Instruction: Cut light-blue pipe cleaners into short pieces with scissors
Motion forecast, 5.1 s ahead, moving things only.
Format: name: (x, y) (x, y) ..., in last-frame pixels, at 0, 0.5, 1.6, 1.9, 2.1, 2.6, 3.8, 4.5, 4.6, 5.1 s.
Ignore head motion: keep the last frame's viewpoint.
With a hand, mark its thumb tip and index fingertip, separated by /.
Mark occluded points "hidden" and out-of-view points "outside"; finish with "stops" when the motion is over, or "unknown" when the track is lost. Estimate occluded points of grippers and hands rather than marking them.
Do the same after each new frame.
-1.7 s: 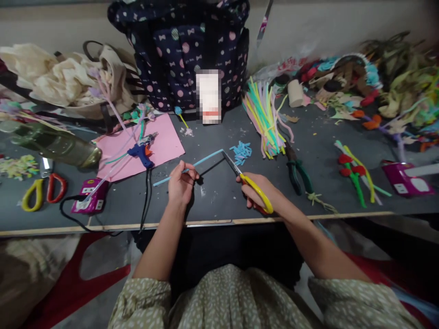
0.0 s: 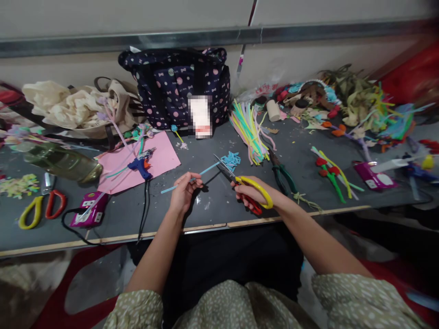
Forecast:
left hand: (191, 174)/(199, 177) (192, 173)/(201, 178) (189, 171)/(195, 179) (187, 171)/(194, 179) (187, 172)/(194, 180) (177, 168)/(185, 177) (188, 172)/(195, 179) stops
right hand: (234, 191)/(233, 188) (235, 191)/(232, 187) (235, 189)/(233, 187) (235, 189)/(233, 186) (233, 189)/(233, 187) (242, 197)/(237, 185) (233, 190)/(232, 188) stops

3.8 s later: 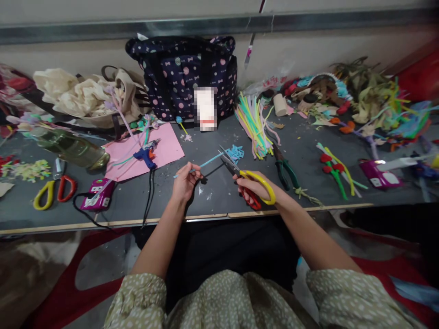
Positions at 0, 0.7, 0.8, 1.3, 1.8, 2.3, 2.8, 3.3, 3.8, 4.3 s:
scissors with yellow and red handles: (247, 180) (244, 179) (244, 179) (244, 179) (242, 178) (246, 179) (230, 187) stops
light-blue pipe cleaner: (199, 166) (199, 167) (199, 167) (201, 167) (199, 164) (198, 162) (192, 159) (191, 160) (192, 159) (194, 159)
left hand: (191, 162)/(198, 169) (192, 162)/(199, 170) (193, 161)/(199, 170) (192, 163)/(199, 169) (192, 161)/(197, 168) (185, 160)/(191, 166) (180, 160)/(186, 165) stops
right hand: (235, 181)/(234, 180) (233, 180)/(234, 179) (233, 180)/(234, 179) (232, 180)/(236, 183) (233, 180)/(233, 181) (236, 181)/(236, 178) (233, 191)/(232, 180) (222, 138)/(217, 139) (239, 147)/(234, 148) (243, 153)/(230, 152)

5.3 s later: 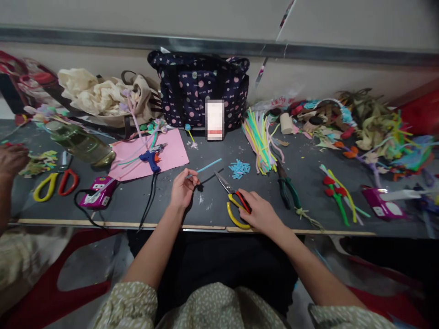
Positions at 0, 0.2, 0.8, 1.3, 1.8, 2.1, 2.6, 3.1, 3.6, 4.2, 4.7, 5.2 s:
scissors with yellow and red handles: (233, 199) (242, 197) (256, 194) (266, 199) (252, 193) (250, 192) (251, 192) (252, 191) (248, 188) (245, 190) (226, 199) (227, 200)
light-blue pipe cleaner: (204, 169) (204, 168) (203, 169) (211, 170) (214, 174) (215, 173) (214, 174) (214, 176) (212, 175) (206, 171) (200, 167) (196, 164)
left hand: (188, 168)/(195, 174) (188, 168)/(195, 174) (190, 169)/(197, 174) (196, 171)/(202, 177) (201, 173)/(207, 179) (202, 173)/(208, 179) (202, 174)/(208, 179) (202, 173)/(208, 180) (200, 171)/(206, 181) (194, 169)/(200, 177) (187, 169)/(193, 174) (183, 167)/(188, 173)
right hand: (243, 208)/(237, 192) (244, 206)/(242, 191) (252, 211)/(249, 190) (256, 208)/(251, 194) (239, 197)/(239, 192) (238, 195)/(238, 191) (239, 194)/(238, 191) (239, 194)/(240, 193) (238, 192)/(238, 193) (237, 192)/(237, 195) (226, 196)/(229, 194) (211, 147)/(211, 146)

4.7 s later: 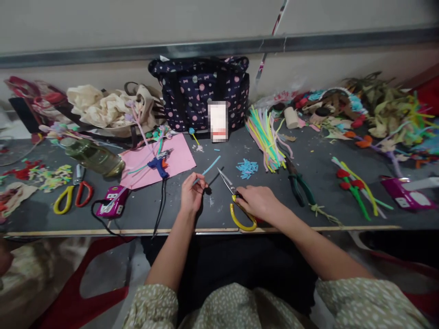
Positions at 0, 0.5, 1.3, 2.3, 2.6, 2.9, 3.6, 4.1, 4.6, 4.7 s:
scissors with yellow and red handles: (236, 200) (237, 201) (237, 200) (266, 193) (267, 199) (263, 193) (259, 191) (258, 186) (256, 182) (256, 181)
light-blue pipe cleaner: (207, 170) (203, 167) (212, 167) (217, 178) (222, 183) (224, 186) (222, 187) (222, 184) (223, 178) (223, 177)
left hand: (195, 173)/(201, 178) (191, 171)/(196, 177) (204, 176)/(207, 177) (215, 183)/(218, 178) (221, 187)/(224, 183) (221, 189)/(226, 185) (221, 187)/(226, 184) (220, 185)/(224, 182) stops
right hand: (236, 197)/(239, 194) (216, 149)/(216, 148) (245, 204)/(242, 194) (267, 203)/(258, 188) (260, 199)/(262, 198) (258, 193)/(261, 196) (254, 191)/(256, 192) (253, 185)/(252, 189) (250, 182)/(250, 188) (248, 184)/(252, 190)

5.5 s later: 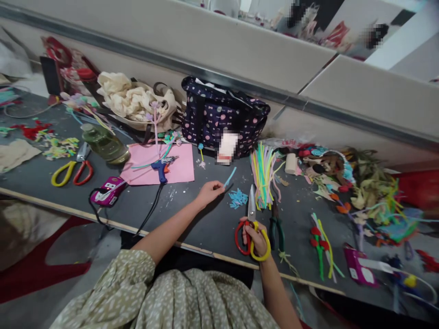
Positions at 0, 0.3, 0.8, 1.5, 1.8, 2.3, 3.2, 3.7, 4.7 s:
scissors with yellow and red handles: (252, 227) (255, 229) (258, 236) (248, 231) (244, 231) (245, 229) (247, 229) (245, 228) (241, 228)
light-blue pipe cleaner: (229, 178) (236, 181) (215, 198) (217, 206) stops
left hand: (226, 189)/(225, 190) (230, 189)/(229, 192) (209, 207)/(208, 209) (208, 211)/(207, 215) (208, 212)/(207, 216) (211, 211)/(210, 215) (212, 210)/(211, 214) (212, 210)/(211, 214) (211, 208)/(211, 210)
right hand: (246, 225)/(242, 221) (250, 224)/(245, 220) (251, 239)/(246, 221) (239, 228)/(239, 231) (235, 229)/(236, 233) (235, 227)/(237, 230) (236, 225)/(238, 230) (235, 225)/(237, 229) (233, 228)/(237, 231)

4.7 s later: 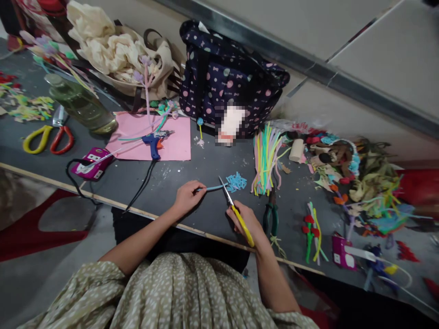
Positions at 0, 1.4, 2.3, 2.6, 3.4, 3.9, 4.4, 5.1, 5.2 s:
right hand: (227, 211)/(231, 214) (230, 221)/(229, 216) (225, 214)/(226, 213) (225, 213)/(227, 215) (229, 208)/(230, 211) (228, 208)/(228, 209) (233, 219)/(231, 211) (224, 210)/(224, 210) (224, 209)/(224, 210)

